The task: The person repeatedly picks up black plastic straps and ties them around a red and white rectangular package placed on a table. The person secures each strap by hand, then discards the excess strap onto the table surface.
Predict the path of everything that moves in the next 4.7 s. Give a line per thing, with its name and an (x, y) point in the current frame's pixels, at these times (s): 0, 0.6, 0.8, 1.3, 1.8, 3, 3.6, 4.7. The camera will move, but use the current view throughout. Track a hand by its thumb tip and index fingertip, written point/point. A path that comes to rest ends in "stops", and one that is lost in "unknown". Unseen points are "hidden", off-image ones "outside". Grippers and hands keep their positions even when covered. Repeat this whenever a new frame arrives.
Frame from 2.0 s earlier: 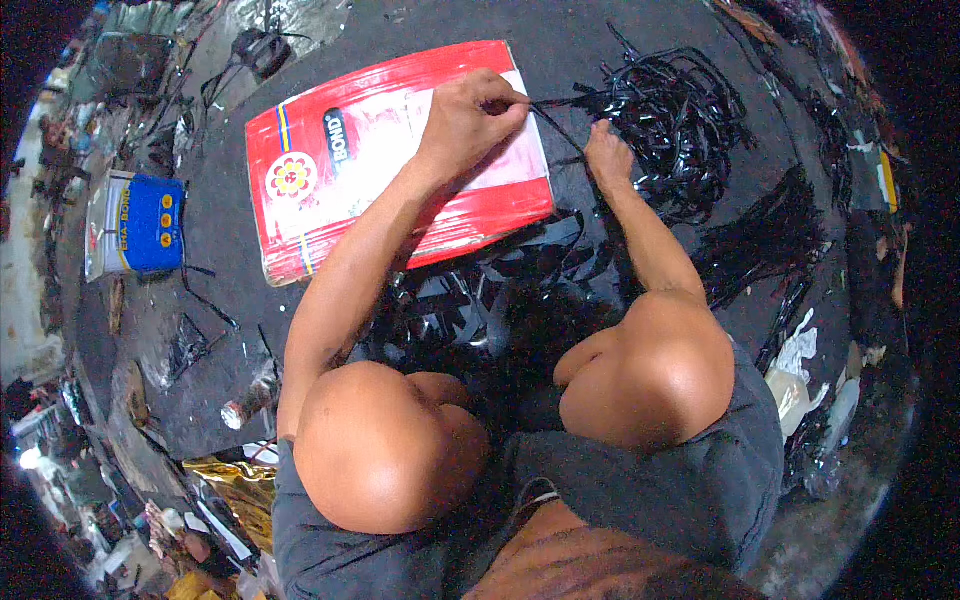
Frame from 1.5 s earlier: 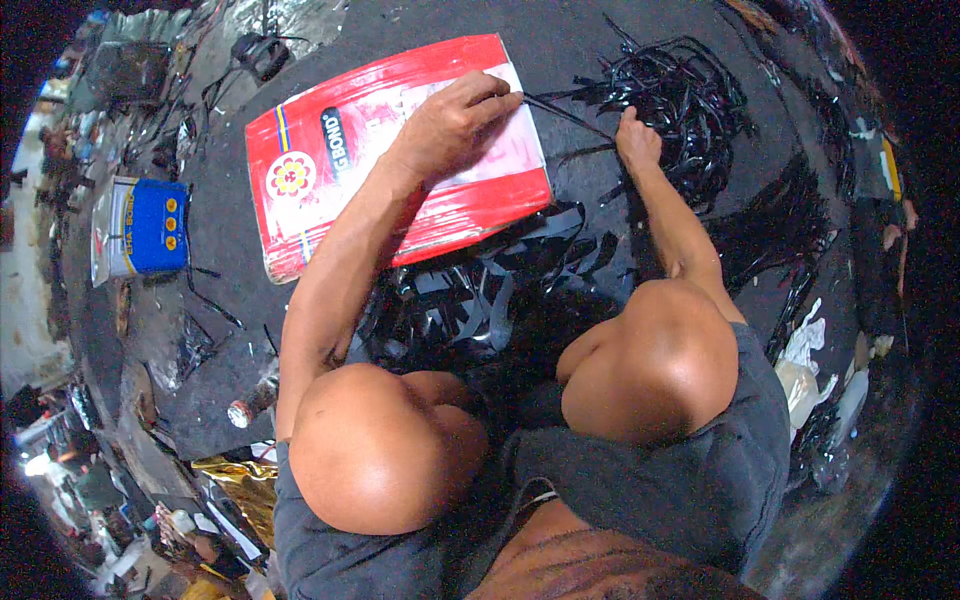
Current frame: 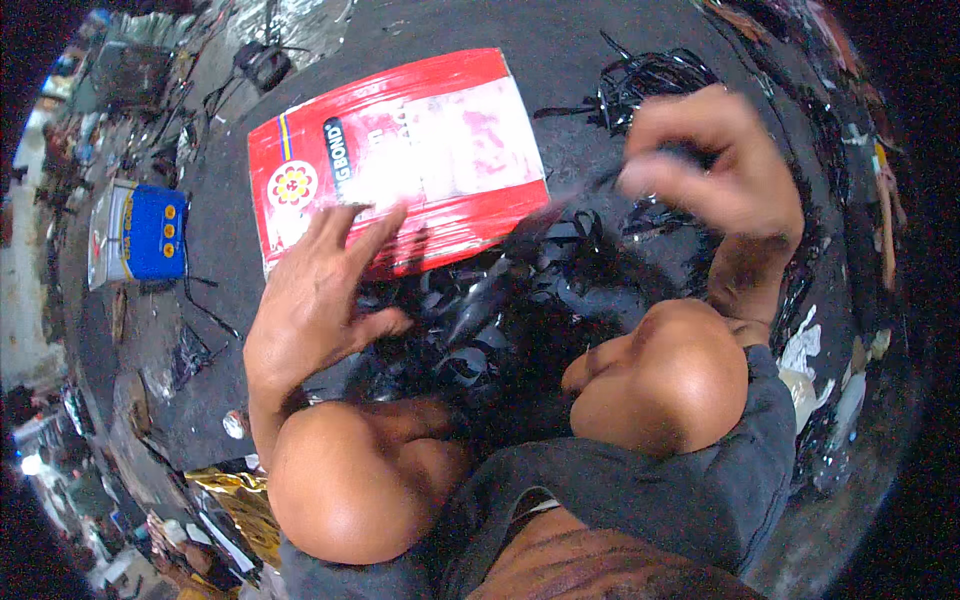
black plastic strap: (510, 262) (356, 182) (358, 183) (361, 170) (360, 162) (384, 165) (384, 157) (543, 171)
left hand: (407, 317)/(419, 198) (248, 259)/(248, 267) (232, 202)/(223, 179) (484, 126)/(475, 117) (478, 131)/(474, 121) (512, 116)/(507, 112) (505, 114)/(502, 110) (497, 110)/(492, 109)
right hand: (630, 182)/(630, 170) (505, 119)/(522, 130) (478, 129)/(481, 123) (492, 123)/(495, 109) (500, 131)/(500, 115) (535, 91)/(531, 109) (546, 119)/(552, 124) (548, 136)/(557, 141)

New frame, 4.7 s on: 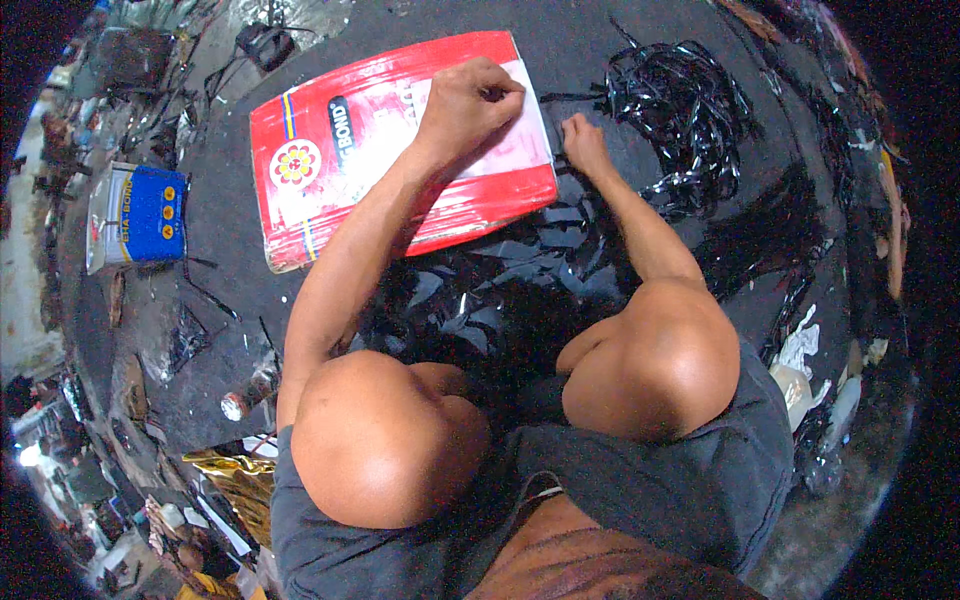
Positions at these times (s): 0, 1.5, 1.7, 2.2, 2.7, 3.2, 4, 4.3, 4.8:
black plastic strap: hidden hidden hidden (393, 260) (350, 172) (335, 183) (359, 163) stops
left hand: (517, 92)/(512, 90) (515, 275)/(521, 253) (535, 280)/(533, 274) (311, 247)/(284, 177) (238, 243)/(241, 223) (221, 258)/(219, 248) (499, 119)/(493, 102) (504, 121)/(500, 110) (498, 118)/(490, 108)

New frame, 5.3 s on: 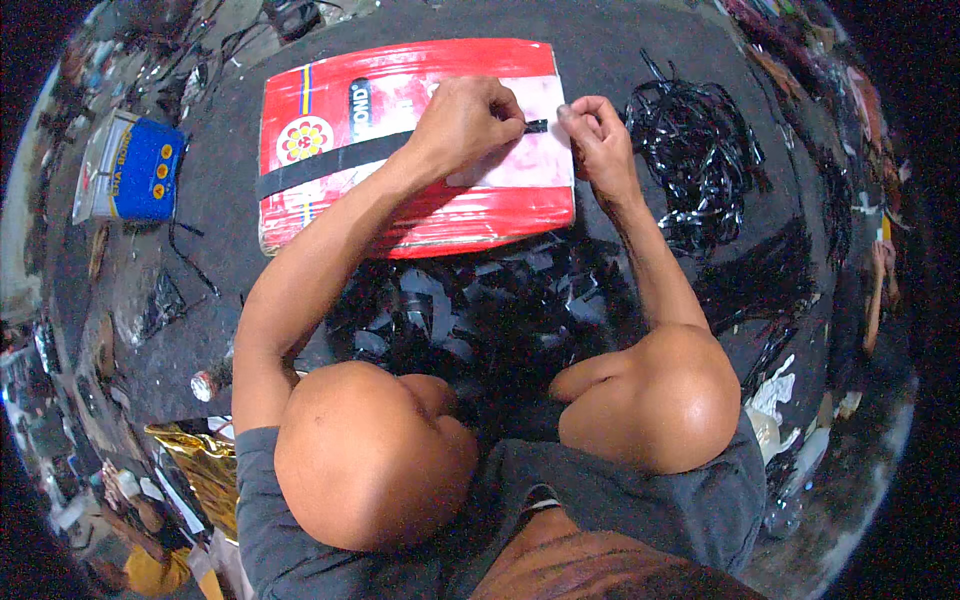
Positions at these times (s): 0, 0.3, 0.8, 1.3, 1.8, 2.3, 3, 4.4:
black plastic strap: (378, 147) (393, 155) (395, 153) (570, 136) (572, 130) (575, 189) hidden hidden
left hand: (521, 122)/(514, 119) (546, 125)/(543, 120) (552, 126)/(548, 120) (558, 126)/(552, 123) (558, 128)/(554, 124) (553, 138)/(558, 130) (525, 302)/(539, 282) (506, 340)/(527, 281)
right hand: (557, 109)/(566, 116) (566, 111)/(569, 127) (564, 81)/(572, 90) (608, 159)/(617, 166) (572, 103)/(568, 109) (581, 144)/(582, 153) (726, 123)/(726, 129) (546, 290)/(542, 278)

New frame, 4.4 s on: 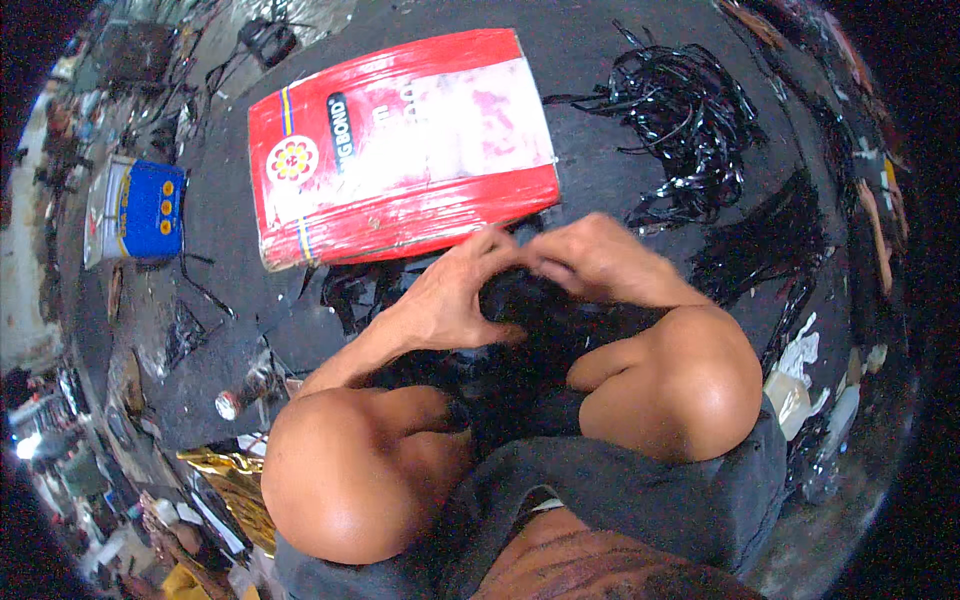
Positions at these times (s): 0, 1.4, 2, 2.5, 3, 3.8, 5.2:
black plastic strap: (522, 255) (358, 141) (360, 142) (365, 147) (363, 145) (375, 147) (575, 108)
left hand: (510, 327)/(524, 265) (213, 210)/(206, 159) (494, 116)/(491, 101) (502, 123)/(500, 107) (494, 115)/(489, 108) (501, 104)/(494, 101) (525, 100)/(522, 97)
right hand: (546, 272)/(541, 262) (503, 85)/(504, 56) (513, 107)/(512, 78) (519, 119)/(515, 104) (520, 112)/(519, 98) (526, 83)/(540, 96) (614, 128)/(625, 124)

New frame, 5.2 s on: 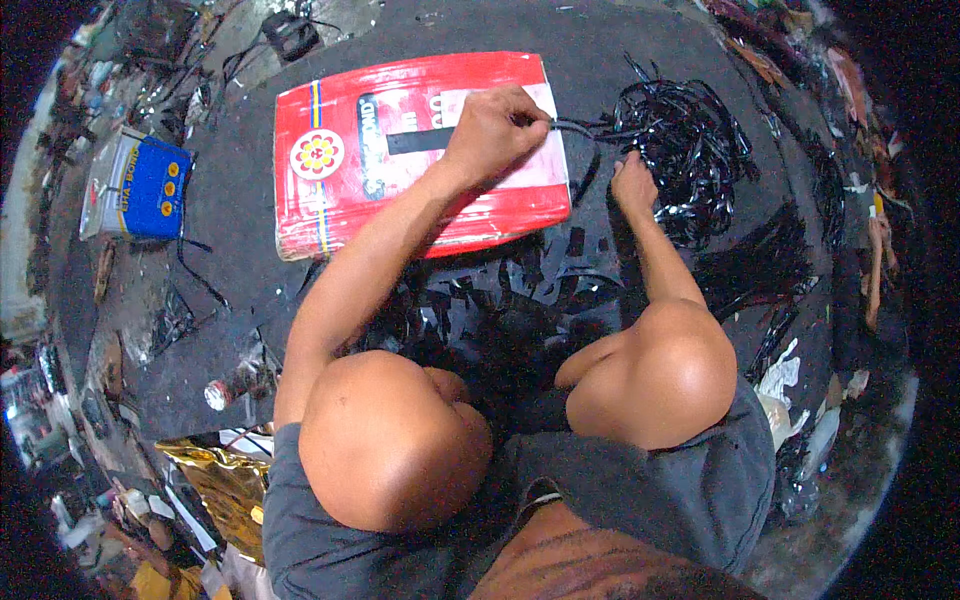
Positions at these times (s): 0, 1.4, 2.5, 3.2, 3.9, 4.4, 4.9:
black plastic strap: (585, 138) (601, 185) hidden hidden hidden hidden hidden
black plastic strap: hidden hidden (401, 182) (372, 147) (392, 156) (391, 146) (393, 145)
left hand: (547, 126)/(544, 123) (528, 315)/(546, 295) (302, 195)/(306, 160) (216, 205)/(215, 217) (518, 134)/(516, 122) (520, 139)/(518, 127) (515, 126)/(507, 125)
right hand: (617, 159)/(627, 157) (631, 139)/(637, 144) (577, 161)/(547, 150) (533, 126)/(536, 133) (539, 131)/(543, 121) (543, 141)/(543, 126) (535, 131)/(542, 123)

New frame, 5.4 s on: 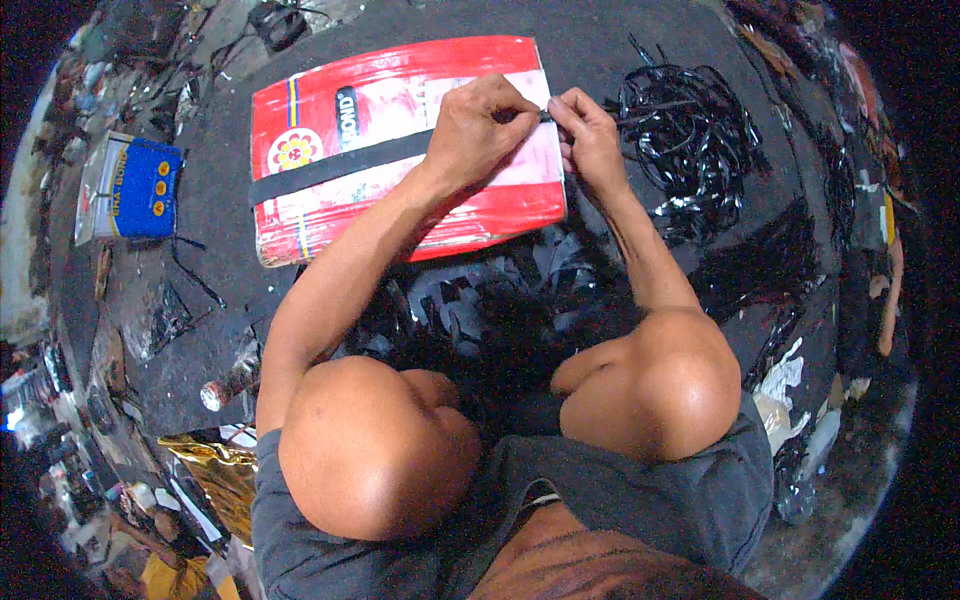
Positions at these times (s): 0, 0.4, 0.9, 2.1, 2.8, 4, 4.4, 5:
black plastic strap: (387, 150) (387, 146) (444, 133) (562, 156) (585, 186) (592, 192) hidden hidden
black plastic strap: hidden hidden hidden hidden hidden hidden (495, 294) (454, 194)
left hand: (532, 112)/(527, 108) (536, 110)/(531, 106) (544, 114)/(543, 110) (538, 114)/(540, 110) (533, 129)/(528, 120) (565, 215)/(584, 185) (496, 314)/(497, 301) (456, 134)/(460, 129)
right hand: (551, 100)/(555, 117) (546, 63)/(557, 75) (584, 133)/(596, 132) (568, 136)/(573, 141) (551, 111)/(557, 129) (583, 161)/(589, 174) (757, 93)/(763, 92) (475, 247)/(472, 215)

